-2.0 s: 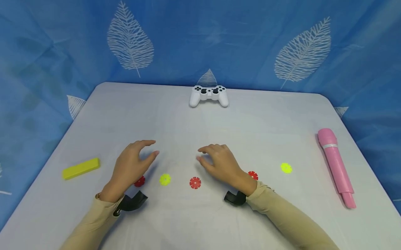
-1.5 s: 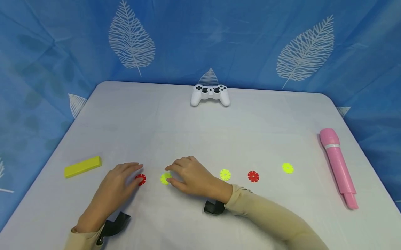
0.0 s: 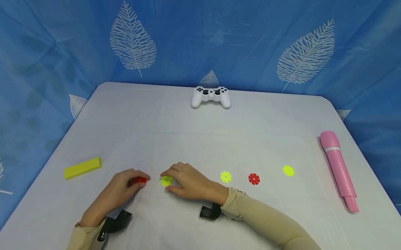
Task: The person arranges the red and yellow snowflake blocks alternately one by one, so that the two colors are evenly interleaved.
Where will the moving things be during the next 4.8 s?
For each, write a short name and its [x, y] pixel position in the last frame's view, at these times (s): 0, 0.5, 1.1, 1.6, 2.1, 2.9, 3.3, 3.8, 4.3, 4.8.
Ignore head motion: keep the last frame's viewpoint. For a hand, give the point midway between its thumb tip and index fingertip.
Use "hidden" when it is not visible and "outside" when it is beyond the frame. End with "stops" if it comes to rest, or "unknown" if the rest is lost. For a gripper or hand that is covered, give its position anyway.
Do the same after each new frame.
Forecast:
red snowflake block: [140, 181] [150, 159] [163, 131] stops
left hand: [147, 182] [156, 161] [168, 131] [169, 131] [166, 133] stops

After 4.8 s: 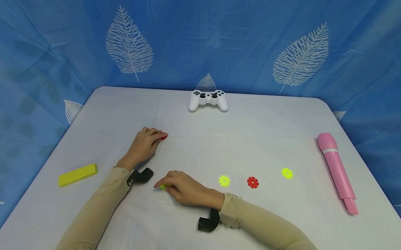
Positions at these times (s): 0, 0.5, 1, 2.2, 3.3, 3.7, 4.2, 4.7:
yellow snowflake block: [164, 186] [166, 185] [174, 163] [171, 133] stops
right hand: [161, 188] [165, 184] [172, 163] [171, 130] [169, 134] [169, 134] [173, 138] [177, 150]

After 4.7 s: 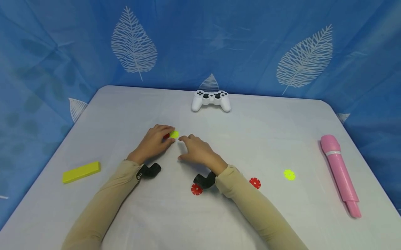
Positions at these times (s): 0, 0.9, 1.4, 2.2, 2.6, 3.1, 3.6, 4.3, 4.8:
right hand: [179, 149] [190, 178] [197, 183] [196, 189] [196, 190] [195, 191] [190, 190] [193, 191] [196, 187]

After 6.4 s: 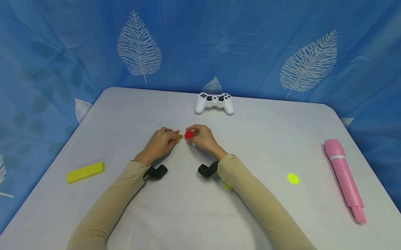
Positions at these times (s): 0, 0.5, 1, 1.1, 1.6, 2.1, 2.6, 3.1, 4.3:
left hand: [181, 139] [181, 139] [180, 138] [180, 138] [181, 138] [183, 137] [190, 137] stops
right hand: [187, 136] [187, 136] [186, 137] [186, 137] [189, 141] [209, 156] [230, 171] [232, 179] [230, 185]

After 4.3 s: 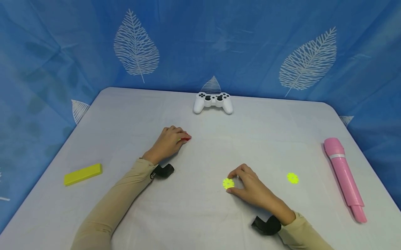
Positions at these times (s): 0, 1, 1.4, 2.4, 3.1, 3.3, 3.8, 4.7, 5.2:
yellow snowflake block: [228, 184] [228, 185] [229, 187] [227, 182] [224, 164] [216, 152] [202, 134] [195, 136] [195, 136]
right hand: [229, 186] [225, 189] [225, 192] [226, 183] [224, 163] [217, 150] [202, 131] [196, 134] [195, 136]

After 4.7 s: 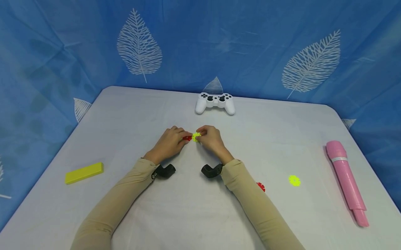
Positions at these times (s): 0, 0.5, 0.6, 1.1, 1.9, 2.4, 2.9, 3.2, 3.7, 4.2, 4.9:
left hand: [191, 138] [191, 139] [191, 139] [192, 138] [199, 139] stops
right hand: [198, 135] [197, 136] [197, 136] [202, 141] [243, 174] [261, 185] [259, 186] [258, 191] [258, 191] [253, 192] [249, 196]

